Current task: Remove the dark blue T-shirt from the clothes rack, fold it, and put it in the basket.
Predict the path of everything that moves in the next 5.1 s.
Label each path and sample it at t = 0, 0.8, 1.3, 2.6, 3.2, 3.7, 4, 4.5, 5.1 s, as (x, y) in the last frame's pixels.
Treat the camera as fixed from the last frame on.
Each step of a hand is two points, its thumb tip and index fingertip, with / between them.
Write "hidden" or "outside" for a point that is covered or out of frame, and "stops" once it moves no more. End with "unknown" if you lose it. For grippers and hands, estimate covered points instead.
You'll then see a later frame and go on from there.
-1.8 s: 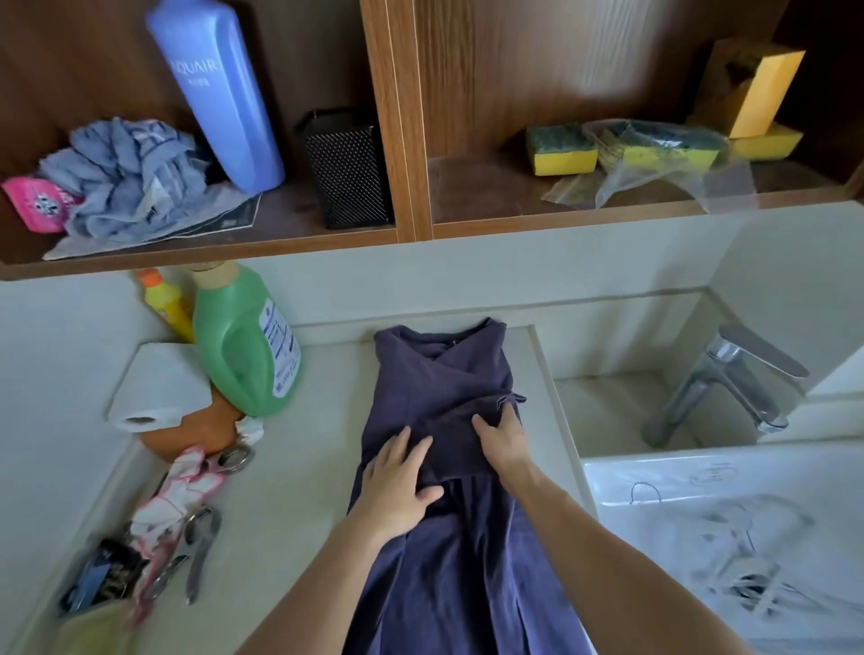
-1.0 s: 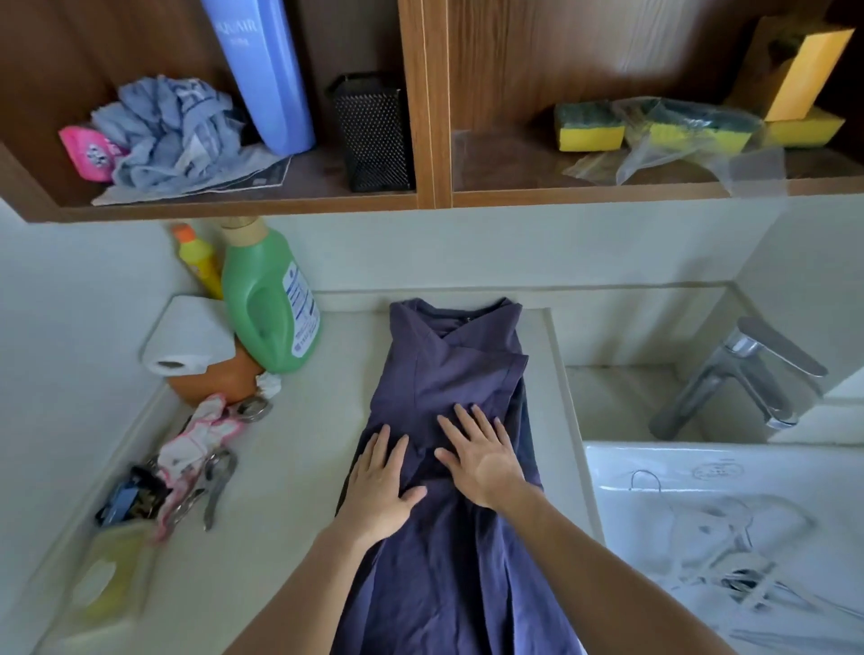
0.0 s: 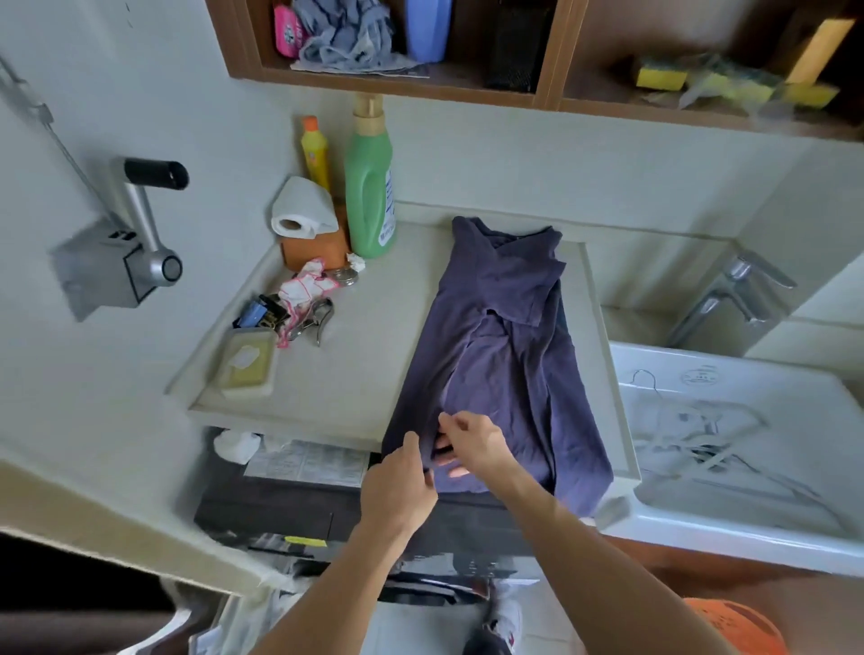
dark blue T-shirt: (497, 358) (506, 373) (509, 368) (507, 335) (502, 316) (503, 299) (512, 289) (505, 363) (497, 378)
left hand: (429, 464)/(417, 447) (433, 481)/(431, 453) (480, 474)/(479, 444) (472, 347)/(461, 335) (491, 269)/(482, 270) (486, 220)/(477, 224) (482, 212)/(480, 200) (445, 316)/(450, 297) (442, 342)/(430, 321)
right hand: (441, 417)/(440, 438) (485, 480)/(481, 492) (560, 464)/(565, 443) (519, 310)/(521, 289) (516, 270)/(518, 264) (539, 242)/(545, 247) (568, 227)/(575, 214) (571, 329)/(568, 304) (550, 347)/(562, 331)

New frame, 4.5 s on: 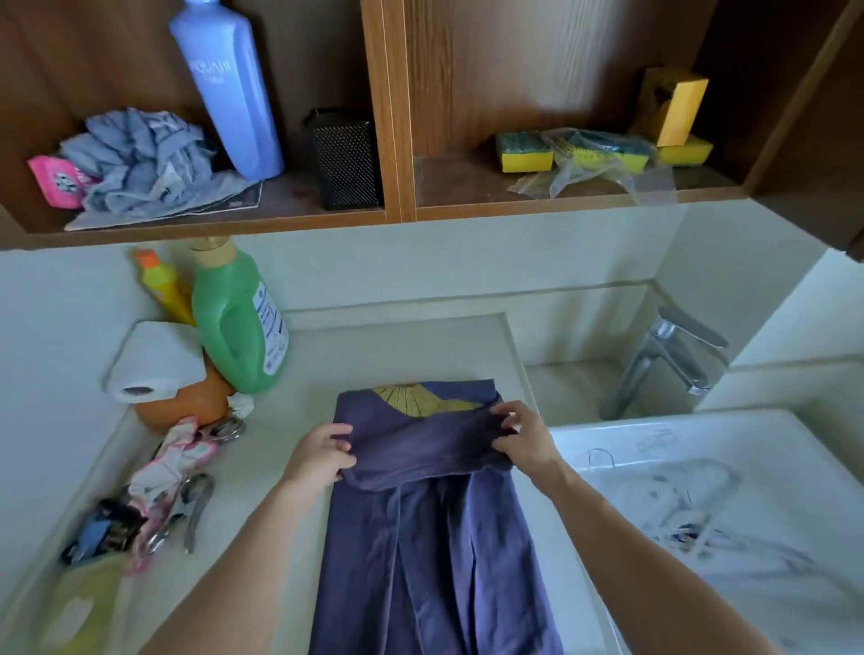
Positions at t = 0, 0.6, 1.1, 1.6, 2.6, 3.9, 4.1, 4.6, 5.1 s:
dark blue T-shirt: (432, 513) (430, 526) (431, 521) (422, 454) (426, 477) (443, 473) (446, 489) (455, 532) outside
left hand: (350, 467)/(354, 436) (355, 496)/(339, 466) (366, 466)/(357, 449) (317, 412)/(330, 382) (357, 444)/(346, 439) (400, 465)/(381, 457) (400, 486)/(391, 472) (411, 503)/(408, 491) (715, 647)/(692, 634)
right hand: (501, 449)/(490, 419) (484, 471)/(495, 443) (483, 438)/(489, 424) (498, 398)/(472, 374) (478, 425)/(496, 424) (492, 434)/(530, 401) (485, 432)/(506, 419) (491, 501)/(493, 429) outside

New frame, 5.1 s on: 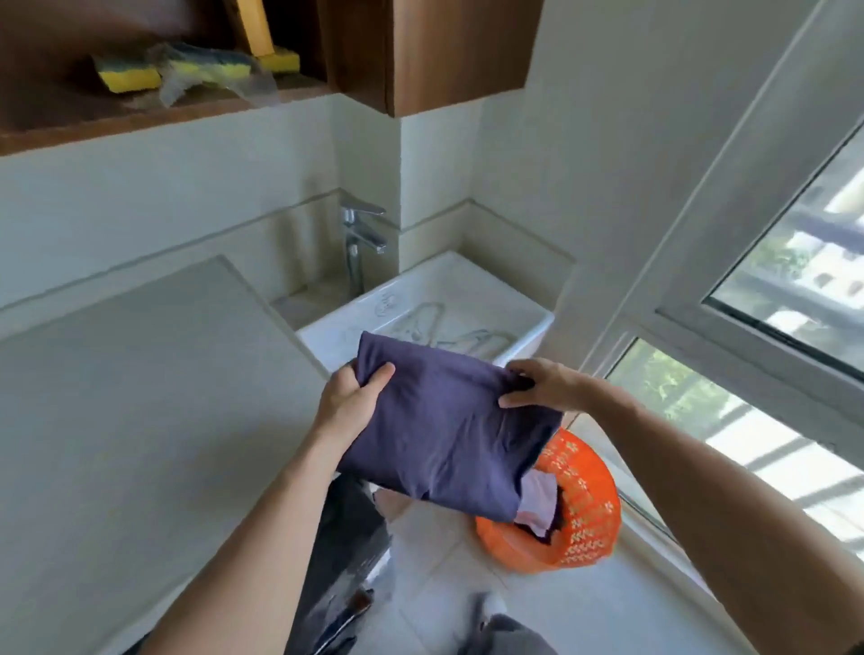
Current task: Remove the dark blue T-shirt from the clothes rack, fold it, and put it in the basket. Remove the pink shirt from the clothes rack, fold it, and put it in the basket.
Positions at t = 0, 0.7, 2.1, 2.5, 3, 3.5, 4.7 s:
dark blue T-shirt: (445, 425) (642, 419) (538, 486) (552, 504) stops
left hand: (390, 364)/(385, 370) (588, 369)/(582, 374) (516, 463)/(508, 459) (620, 423)/(631, 427) outside unknown
right hand: (495, 402)/(510, 389) (716, 401)/(716, 396) (574, 488)/(565, 480) (670, 456)/(653, 444) outside unknown

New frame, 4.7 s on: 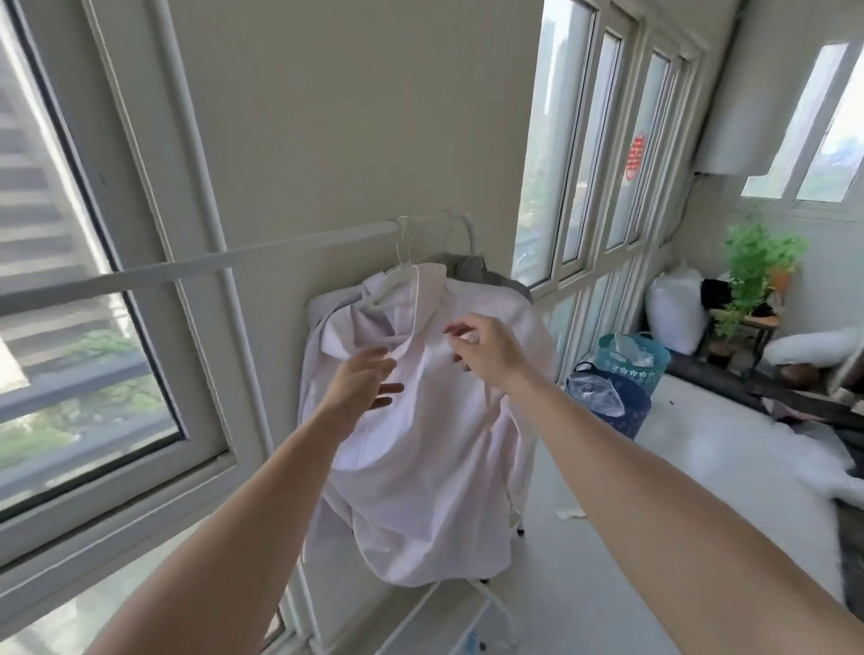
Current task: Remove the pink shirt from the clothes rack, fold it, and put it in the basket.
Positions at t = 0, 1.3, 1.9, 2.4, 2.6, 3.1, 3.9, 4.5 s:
pink shirt: (425, 432) (390, 413) (428, 433) (416, 456) (349, 551) outside hidden hidden
white clothes hanger: (391, 284) (374, 262) (396, 303) (364, 334) (248, 442) hidden hidden hidden
left hand: (392, 361)/(392, 349) (306, 351)/(250, 330) (358, 363)/(336, 343) (315, 399)/(307, 413) (195, 548)/(184, 563) unknown
right hand: (452, 338)/(441, 337) (431, 272)/(415, 251) (442, 301)/(430, 292) (396, 329)/(391, 316) (281, 438)/(284, 407) unknown

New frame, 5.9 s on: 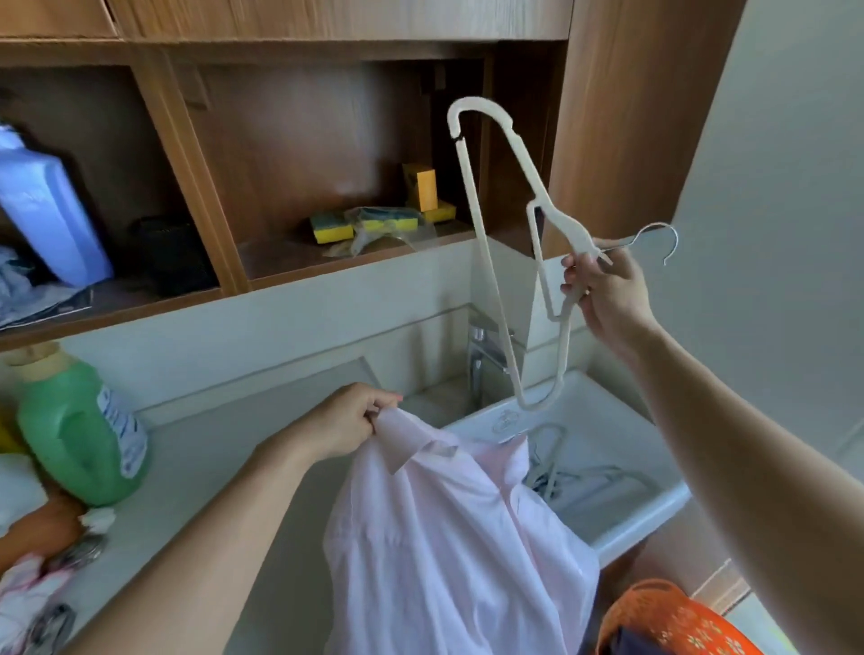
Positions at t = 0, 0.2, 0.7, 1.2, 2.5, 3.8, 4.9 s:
pink shirt: (452, 547) (453, 552) (463, 555) (445, 623) (306, 565) (308, 536) (333, 587)
white clothes hanger: (547, 254) (571, 318) (547, 461) hidden hidden hidden hidden
left hand: (354, 423)/(383, 435) (354, 446)/(391, 472) (373, 460)/(418, 471) (331, 517)/(367, 521) (150, 515)/(171, 491) (209, 475)/(188, 512) (120, 446)/(142, 424)
right hand: (581, 257)/(578, 257) (582, 295)/(573, 300) (527, 385)/(533, 372) (497, 525)/(484, 509) (344, 399)/(322, 402) (364, 462)/(380, 460) (351, 406)/(343, 404)

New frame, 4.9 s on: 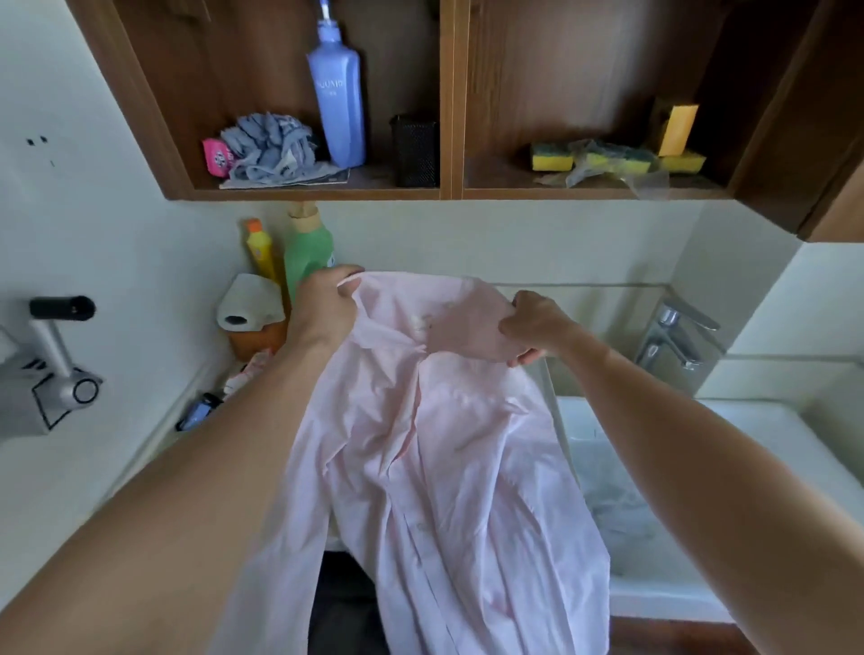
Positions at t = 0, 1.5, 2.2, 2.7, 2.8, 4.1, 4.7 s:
pink shirt: (452, 466) (399, 502) (430, 418) (435, 379) (438, 369) (434, 420) (412, 397)
left hand: (344, 286)/(360, 276) (257, 214)/(238, 238) (341, 301)/(355, 301) (365, 278)/(361, 273) (383, 265)/(370, 251) (428, 400)/(419, 383) (571, 399)/(563, 375)
right hand: (516, 327)/(509, 324) (567, 240)/(552, 262) (489, 301)/(491, 300) (457, 268)/(461, 273) (458, 274)/(466, 245) (527, 437)/(545, 439) (533, 366)/(535, 370)

